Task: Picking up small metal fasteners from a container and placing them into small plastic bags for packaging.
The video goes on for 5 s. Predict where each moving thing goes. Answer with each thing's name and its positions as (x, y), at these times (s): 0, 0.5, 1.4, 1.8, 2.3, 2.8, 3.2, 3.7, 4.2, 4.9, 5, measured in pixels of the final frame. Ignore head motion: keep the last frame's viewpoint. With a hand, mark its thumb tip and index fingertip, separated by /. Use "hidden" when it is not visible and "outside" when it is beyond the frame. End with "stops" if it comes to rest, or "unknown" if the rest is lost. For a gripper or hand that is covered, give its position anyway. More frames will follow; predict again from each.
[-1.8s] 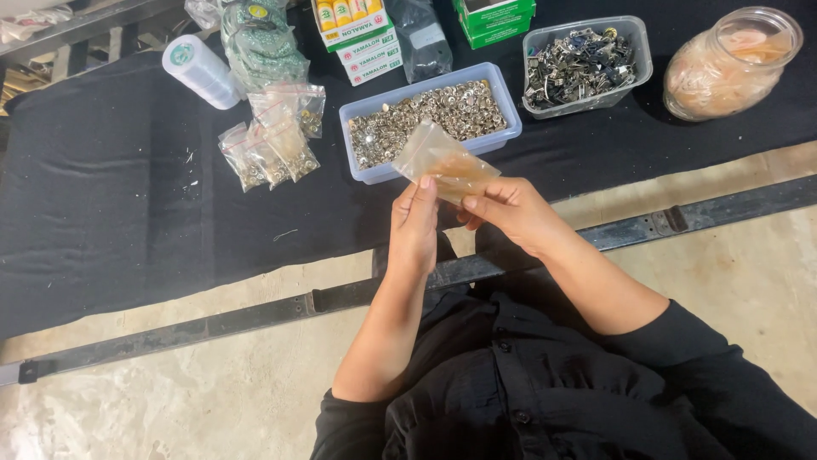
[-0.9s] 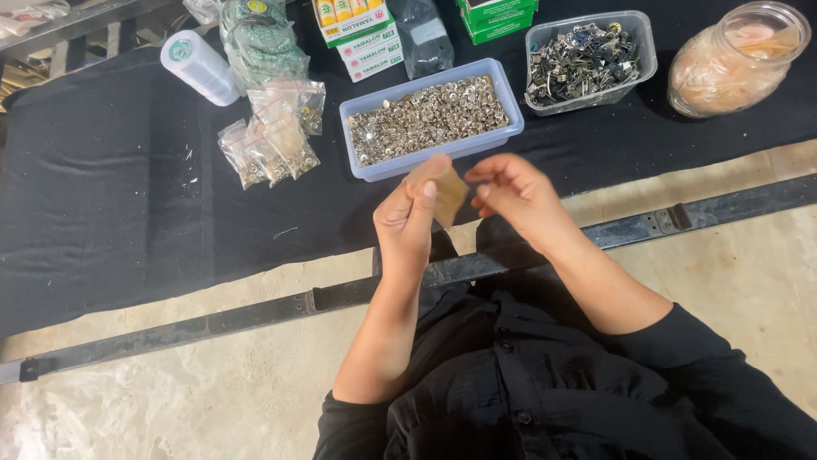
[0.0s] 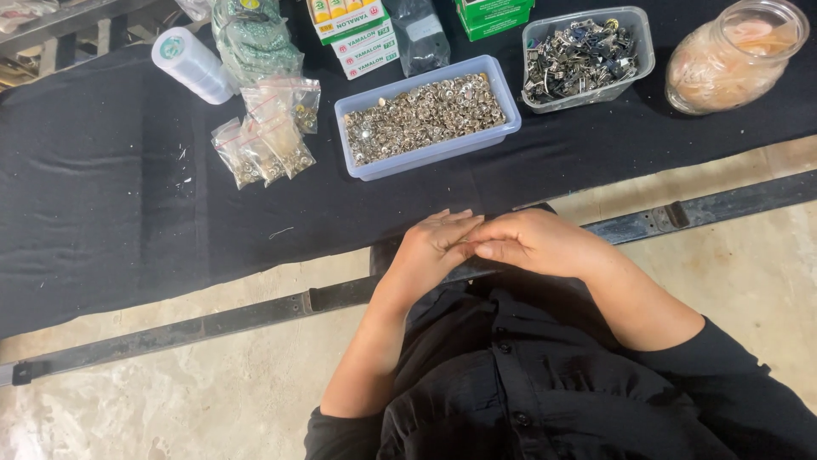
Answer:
small amber-tinted zip bag: hidden hidden (440, 257) (434, 253) (384, 189) (369, 102) (366, 97) (380, 103) (400, 105) stops
pinch of silver metal fasteners: hidden hidden hidden hidden hidden hidden (451, 114) (453, 103) (444, 76) (413, 67) (412, 67)
left hand: (482, 248)/(484, 219) (471, 289)/(483, 250) (460, 262)/(464, 241) (440, 248)/(441, 217) (384, 185)/(379, 153) (389, 108)/(356, 78) (387, 104)/(354, 73) (399, 110)/(369, 76) (412, 116)/(397, 79) stops
right hand: (473, 247)/(467, 249) (466, 279)/(464, 288) (460, 244)/(447, 243) (413, 129)/(400, 130) (437, 137)/(440, 136) (457, 129)/(447, 103) (451, 126)/(439, 117) (451, 94)/(446, 83) (440, 86)/(431, 73) (415, 87)/(397, 75) (418, 87)/(396, 77)

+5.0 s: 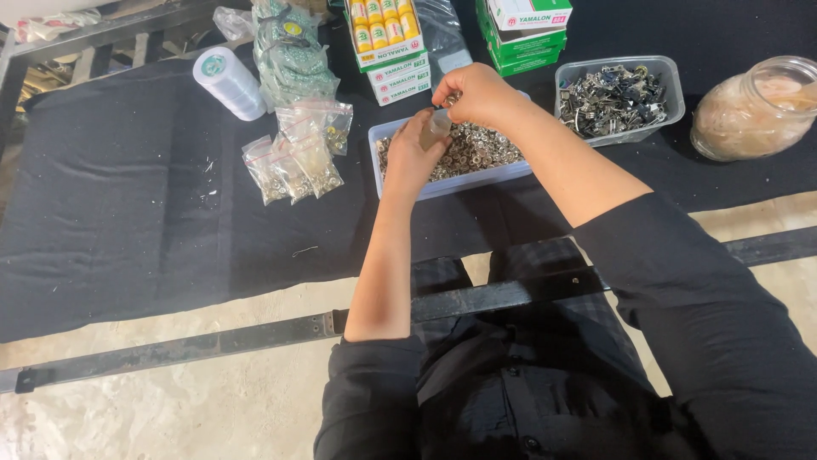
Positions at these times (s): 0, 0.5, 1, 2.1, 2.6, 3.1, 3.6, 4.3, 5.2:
pinch of silver metal fasteners: hidden hidden hidden (482, 142) (488, 127) (488, 123) (452, 104) (443, 106) hidden
right hand: (456, 117)/(435, 107) (454, 114)/(429, 112) (448, 104)/(422, 113) (484, 153)/(472, 146) (485, 117)/(477, 111) (486, 125)/(476, 117) (454, 114)/(437, 104) (454, 112)/(428, 117) (440, 106)/(418, 114)

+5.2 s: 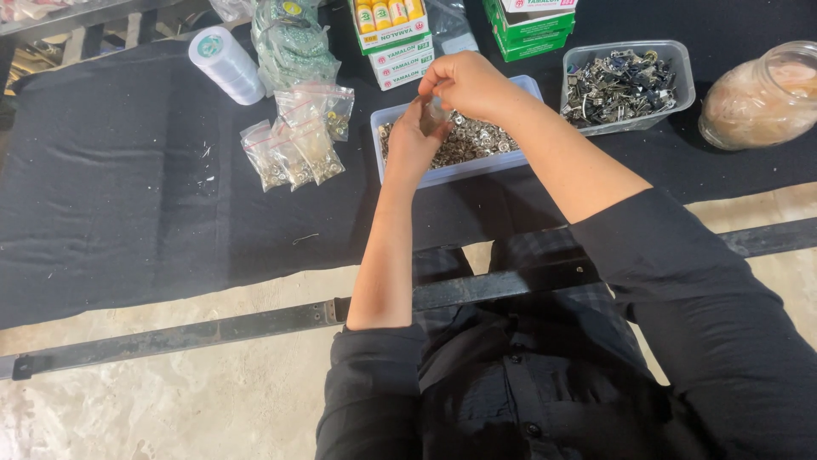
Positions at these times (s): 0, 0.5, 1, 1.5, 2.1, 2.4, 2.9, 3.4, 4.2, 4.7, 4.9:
small amber-tinted zip bag: (433, 118) (435, 116) (412, 108) (405, 122) (478, 178) (506, 203) (514, 237) (517, 234) (263, 216) (261, 172) (258, 175)
left hand: (449, 122)/(431, 94) (448, 123)/(431, 93) (427, 110)/(409, 87) (372, 101)/(401, 78) (475, 153)/(426, 104) (549, 234)/(542, 204) (572, 273)/(572, 246) (555, 264)/(557, 252) (286, 229)/(267, 215) (265, 192)/(235, 174) (260, 202)/(227, 189)
right hand: (446, 90)/(423, 98) (457, 95)/(443, 95) (489, 140)/(478, 133) (481, 120)/(478, 116) (498, 170)/(493, 140) (525, 186)/(528, 186) (519, 218)/(529, 222) (517, 207)/(527, 215) (530, 262)/(525, 256) stops

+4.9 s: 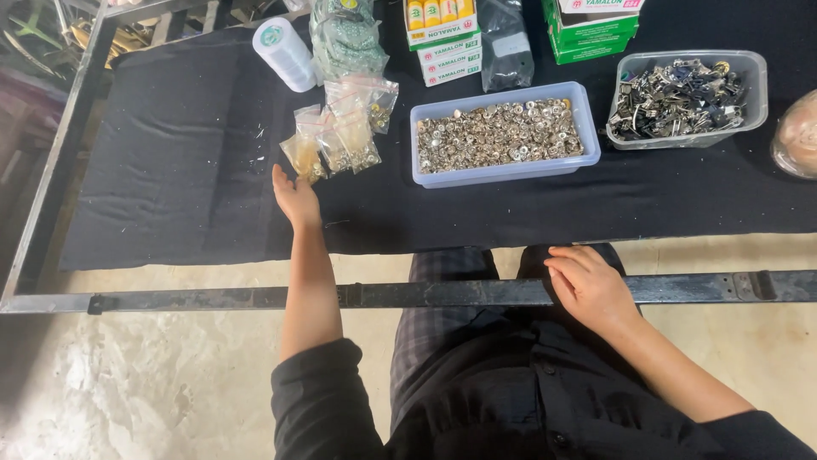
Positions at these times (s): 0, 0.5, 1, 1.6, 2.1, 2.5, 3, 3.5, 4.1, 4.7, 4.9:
small clear zip bag: hidden hidden hidden hidden outside (716, 154) (558, 243) (522, 218) (526, 281) (520, 285) (529, 281)
left hand: (301, 182)/(274, 167) (315, 178)/(295, 151) (355, 203)/(319, 174) (418, 252)/(398, 220) (420, 254)/(399, 223) (467, 245)/(449, 199) (532, 225)/(552, 220) (490, 225)/(506, 209) (529, 278)/(539, 265) (532, 274)/(521, 272) (539, 284)/(536, 270)
right hand: (551, 269)/(547, 265) (551, 268)/(548, 263) (562, 257)/(555, 255) outside outside (729, 140)/(734, 136) (578, 218)/(571, 221) (555, 229)/(548, 229) (549, 270)/(554, 260) (546, 269)/(539, 246) (545, 271)/(542, 261)

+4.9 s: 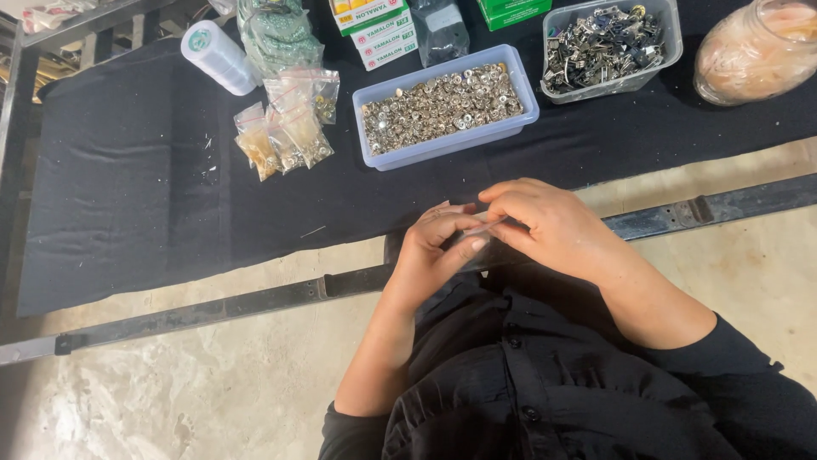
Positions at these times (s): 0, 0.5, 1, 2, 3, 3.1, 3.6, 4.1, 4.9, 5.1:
small clear zip bag: (479, 239) (470, 230) (469, 248) (469, 279) (444, 239) (444, 239) (442, 239) (434, 228) (399, 93) (408, 96)
left hand: (487, 240)/(483, 227) (473, 224)/(466, 222) (489, 248)/(488, 220) (487, 293)/(496, 267) (440, 234)/(448, 206) (441, 234)/(449, 206) (439, 235)/(447, 207) (422, 216)/(433, 189) (419, 103)/(388, 70) (424, 107)/(399, 75)
right hand: (493, 227)/(488, 218) (484, 224)/(474, 212) (487, 247)/(470, 243) (484, 297)/(492, 293) (447, 106)/(440, 103) (429, 96)/(422, 95) (443, 108)/(443, 110) (460, 126)/(452, 109) (461, 109)/(449, 104) (462, 99)/(452, 87)

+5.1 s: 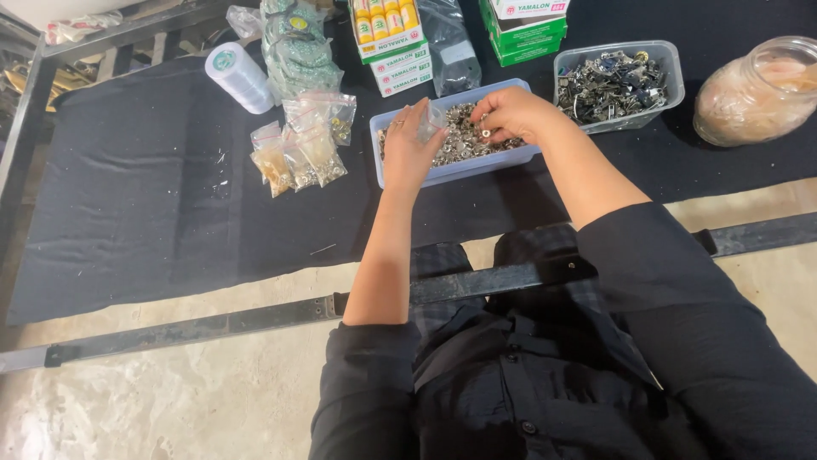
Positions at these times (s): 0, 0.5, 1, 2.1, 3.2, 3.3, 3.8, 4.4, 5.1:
pinch of silver metal fasteners: (485, 128) (462, 109) (452, 111) hidden hidden hidden hidden hidden hidden
pinch of silver metal fasteners: hidden hidden hidden hidden hidden hidden hidden (468, 134) (486, 121)
right hand: (482, 127)/(472, 116) (465, 111)/(453, 100) (461, 114)/(441, 105) (455, 104)/(427, 106) (474, 142)/(466, 131) (478, 135)/(472, 125) (495, 129)/(490, 121) (466, 150)/(459, 128) (478, 115)/(472, 102)

